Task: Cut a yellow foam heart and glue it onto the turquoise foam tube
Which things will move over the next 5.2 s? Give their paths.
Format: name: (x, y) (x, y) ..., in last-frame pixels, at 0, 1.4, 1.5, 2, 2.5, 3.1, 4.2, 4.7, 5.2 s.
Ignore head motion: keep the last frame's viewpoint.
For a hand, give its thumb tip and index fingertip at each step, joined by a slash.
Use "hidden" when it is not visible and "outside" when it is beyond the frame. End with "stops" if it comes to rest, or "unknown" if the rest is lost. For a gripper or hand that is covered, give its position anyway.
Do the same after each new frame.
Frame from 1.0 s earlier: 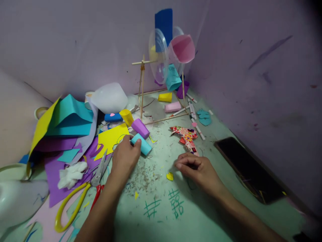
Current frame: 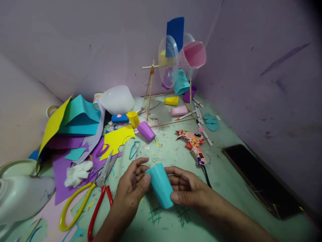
small yellow foam heart: (175, 180) (175, 180) (175, 180) (175, 181) (176, 183) (176, 186) (176, 186) (174, 162) (162, 165)
turquoise foam tube: (162, 186) (143, 170) (143, 170) (143, 170) (143, 170) (144, 170) (146, 172) stops
left hand: (152, 173)/(150, 164) (146, 170)/(146, 166) (146, 169)/(146, 165) (146, 169)/(146, 166) (147, 169)/(146, 167) (147, 170)/(146, 168) (150, 172)/(148, 168) (155, 177)/(152, 177) unknown
right hand: (173, 203)/(161, 174) (180, 184)/(170, 175) (181, 183)/(170, 175) (183, 187)/(175, 179) (183, 187)/(175, 179) (181, 192)/(176, 183) (182, 180)/(180, 187) (182, 163)/(179, 165) (171, 165)/(167, 165)

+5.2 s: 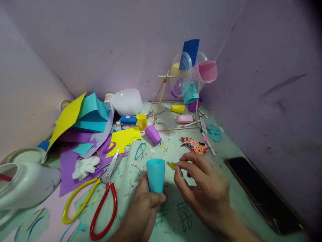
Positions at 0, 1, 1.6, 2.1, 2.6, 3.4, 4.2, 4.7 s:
small yellow foam heart: (172, 165) (165, 167) (158, 168) (162, 172) (165, 174) (165, 173) (167, 174) (168, 178)
turquoise foam tube: (154, 172) (155, 170) (156, 172) (162, 175) (163, 175) (162, 173) (164, 175) (166, 179)
right hand: (180, 166)/(177, 166) (171, 169)/(168, 172) (176, 170)/(172, 167) (176, 172)/(174, 165) (170, 179)/(169, 169) (170, 178)/(169, 172) (166, 178)/(166, 164) (167, 174)/(167, 170)

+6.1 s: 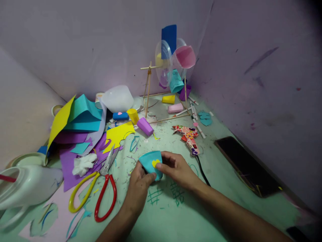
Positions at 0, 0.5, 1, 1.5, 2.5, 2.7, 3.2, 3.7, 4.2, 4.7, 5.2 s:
small yellow foam heart: (156, 163) (158, 162) (157, 162) (158, 164) (158, 166) (158, 167) (161, 166) (160, 164) (160, 162) (159, 169) (155, 177)
turquoise foam tube: (152, 165) (154, 164) (154, 160) (158, 163) (156, 163) (156, 164) (160, 165) (163, 165) (160, 163) (159, 163) (160, 174)
left hand: (156, 172)/(154, 159) (160, 171)/(154, 157) (153, 165)/(153, 155) (153, 166)/(155, 157) (152, 162)/(154, 158) (153, 162)/(154, 158) (162, 173)/(159, 162) (164, 176)/(160, 158) (153, 166)/(158, 161) (148, 164)/(154, 159) (145, 161)/(152, 161)
right hand: (157, 168)/(151, 159) (156, 166)/(154, 160) (167, 150)/(164, 141) (157, 171)/(156, 145) (157, 171)/(156, 150) (156, 171)/(157, 152) (159, 162)/(160, 148) (156, 178)/(155, 149) (167, 151)/(157, 146) (172, 166)/(162, 150) (171, 206)/(152, 160)

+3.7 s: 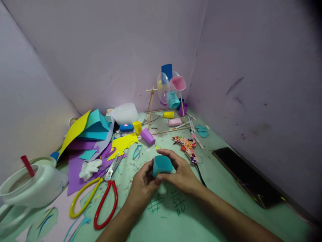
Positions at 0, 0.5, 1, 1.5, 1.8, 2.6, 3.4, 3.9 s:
small yellow foam heart: (161, 167) (161, 164) (160, 169) (156, 176) (156, 170) (150, 172) (159, 183) (163, 178)
turquoise foam tube: (163, 167) (161, 165) (160, 164) (161, 173) (160, 169) (159, 175) (161, 180) (164, 175)
left hand: (164, 175)/(161, 161) (155, 167)/(159, 164) (150, 166)/(155, 162) (148, 163)/(154, 164) (147, 162)/(153, 168) (150, 164)/(153, 164) (148, 163)/(152, 163) (113, 179)/(111, 173)
right hand: (157, 177)/(157, 152) (167, 152)/(159, 150) (170, 162)/(162, 151) (169, 195)/(154, 158) (165, 187)/(155, 161) (154, 198)/(153, 156) (162, 172)/(151, 158) (161, 167)/(156, 157)

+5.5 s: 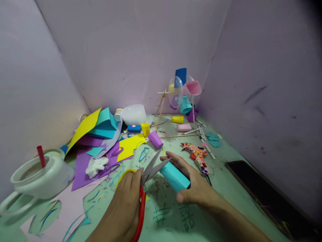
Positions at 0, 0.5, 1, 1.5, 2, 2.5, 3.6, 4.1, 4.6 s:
turquoise foam tube: (175, 177) (172, 183) (171, 183) (171, 182) (163, 199) (171, 180) (172, 183) stops
scissors with red and yellow handles: (142, 182) (143, 183) (144, 183) (145, 184) (134, 176) (131, 178) hidden (144, 185) (141, 182)
right hand: (177, 203)/(166, 153) (173, 214)/(163, 155) (170, 215)/(164, 156) (171, 209)/(164, 156) outside/(154, 168) (176, 197)/(162, 161) (172, 213)/(166, 156) (167, 215)/(167, 156) (168, 213)/(166, 156)

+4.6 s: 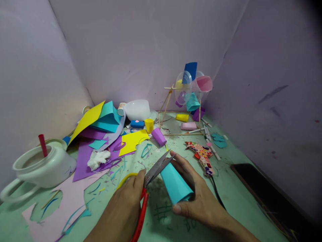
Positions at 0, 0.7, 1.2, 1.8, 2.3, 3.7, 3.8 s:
small yellow foam heart: hidden hidden (168, 189) (166, 189) (177, 176) (172, 183) (172, 182)
turquoise foam tube: (176, 183) (166, 206) (166, 195) (171, 194) (180, 181) (177, 186) (177, 184)
scissors with red and yellow handles: (143, 178) (139, 173) (138, 171) (138, 171) (139, 178) (142, 183) (131, 177)
right hand: (173, 213)/(171, 153) outside/(159, 168) (163, 241)/(160, 164) (174, 225)/(162, 162) (184, 207)/(172, 152) (179, 220)/(170, 154) (179, 218)/(167, 157)

